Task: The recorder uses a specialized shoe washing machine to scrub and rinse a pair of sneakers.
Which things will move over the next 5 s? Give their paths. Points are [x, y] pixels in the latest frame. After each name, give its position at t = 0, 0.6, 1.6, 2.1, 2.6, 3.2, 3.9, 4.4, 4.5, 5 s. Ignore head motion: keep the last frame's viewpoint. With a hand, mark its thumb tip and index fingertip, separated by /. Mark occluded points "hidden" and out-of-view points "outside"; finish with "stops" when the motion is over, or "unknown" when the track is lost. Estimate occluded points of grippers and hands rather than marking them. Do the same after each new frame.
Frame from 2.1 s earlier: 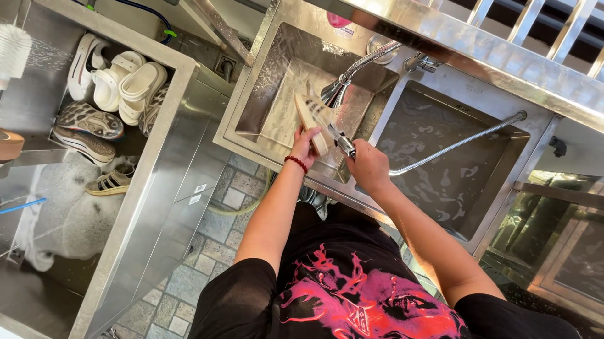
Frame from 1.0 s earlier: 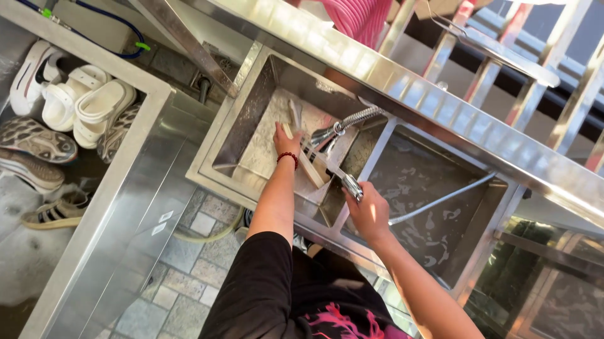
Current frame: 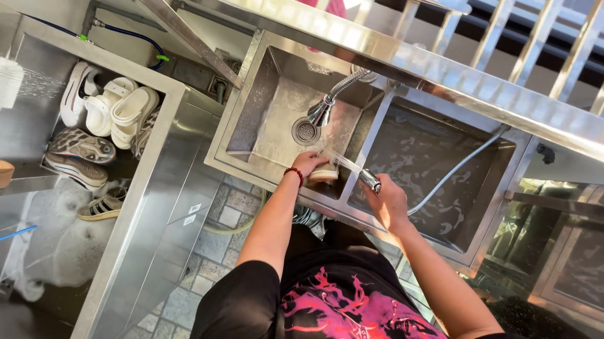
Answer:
beige sneaker with dark stripes: [323, 170] [324, 170] [316, 143] [321, 150] [307, 142] [306, 156] [309, 151] [304, 145] stops
chrome handheld spray nozzle with hose: [370, 180] [376, 179] [330, 158] [344, 165] [337, 165] [337, 174] [341, 170] [335, 170] stops
left hand: [327, 157]/[318, 150] [327, 148]/[321, 158] [308, 114]/[311, 122] [324, 133]/[325, 132] [306, 134]/[300, 125] [304, 148]/[308, 122] [309, 152]/[308, 131] [304, 150]/[303, 142] [302, 152]/[302, 144] [305, 138]/[302, 144]
right hand: [361, 185]/[371, 178] [369, 185]/[380, 178] [324, 160]/[336, 156] [338, 168]/[350, 169] [332, 167]/[344, 167] [331, 174]/[344, 174] [333, 173]/[345, 174] [327, 173]/[340, 173] stops

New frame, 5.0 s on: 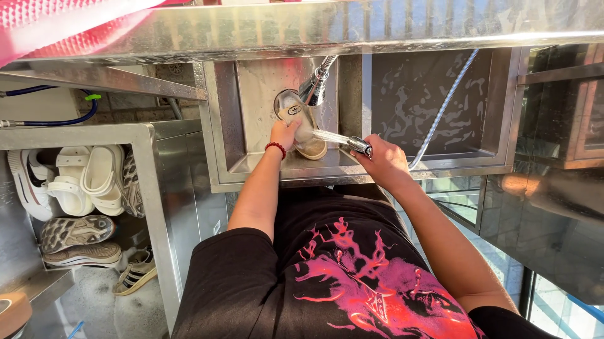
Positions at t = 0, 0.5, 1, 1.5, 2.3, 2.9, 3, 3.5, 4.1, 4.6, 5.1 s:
beige sneaker with dark stripes: [303, 131] [299, 135] [305, 134] [309, 134] [310, 141] [309, 140] [309, 141] [312, 140] [307, 137] stops
chrome handheld spray nozzle with hose: [360, 146] [353, 141] [362, 141] [367, 137] [368, 144] [368, 146] [366, 147] [368, 148] [360, 150] [362, 152] [370, 158]
left hand: [300, 122]/[299, 129] [293, 113]/[291, 123] [292, 111]/[295, 121] [296, 109]/[299, 119] [313, 118]/[304, 124] [309, 131]/[301, 128] [304, 124]/[300, 129] [312, 137]/[307, 129] [298, 129]/[297, 118] [290, 111]/[294, 111] [303, 123]/[293, 118]
right hand: [352, 153]/[365, 148] [344, 148]/[357, 140] [353, 146]/[366, 138] [355, 144]/[369, 137] [359, 149]/[372, 143] [358, 151]/[371, 146] [357, 152]/[370, 146] [359, 154]/[371, 147] [353, 155]/[366, 148] [356, 157]/[368, 151] [363, 161]/[375, 157]

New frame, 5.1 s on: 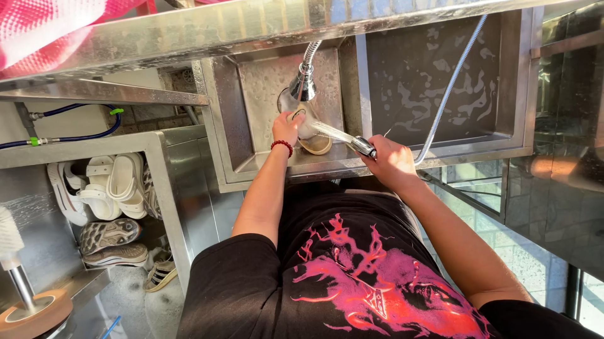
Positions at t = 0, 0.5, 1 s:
chrome handheld spray nozzle with hose: [364, 148] [362, 146] [355, 138]

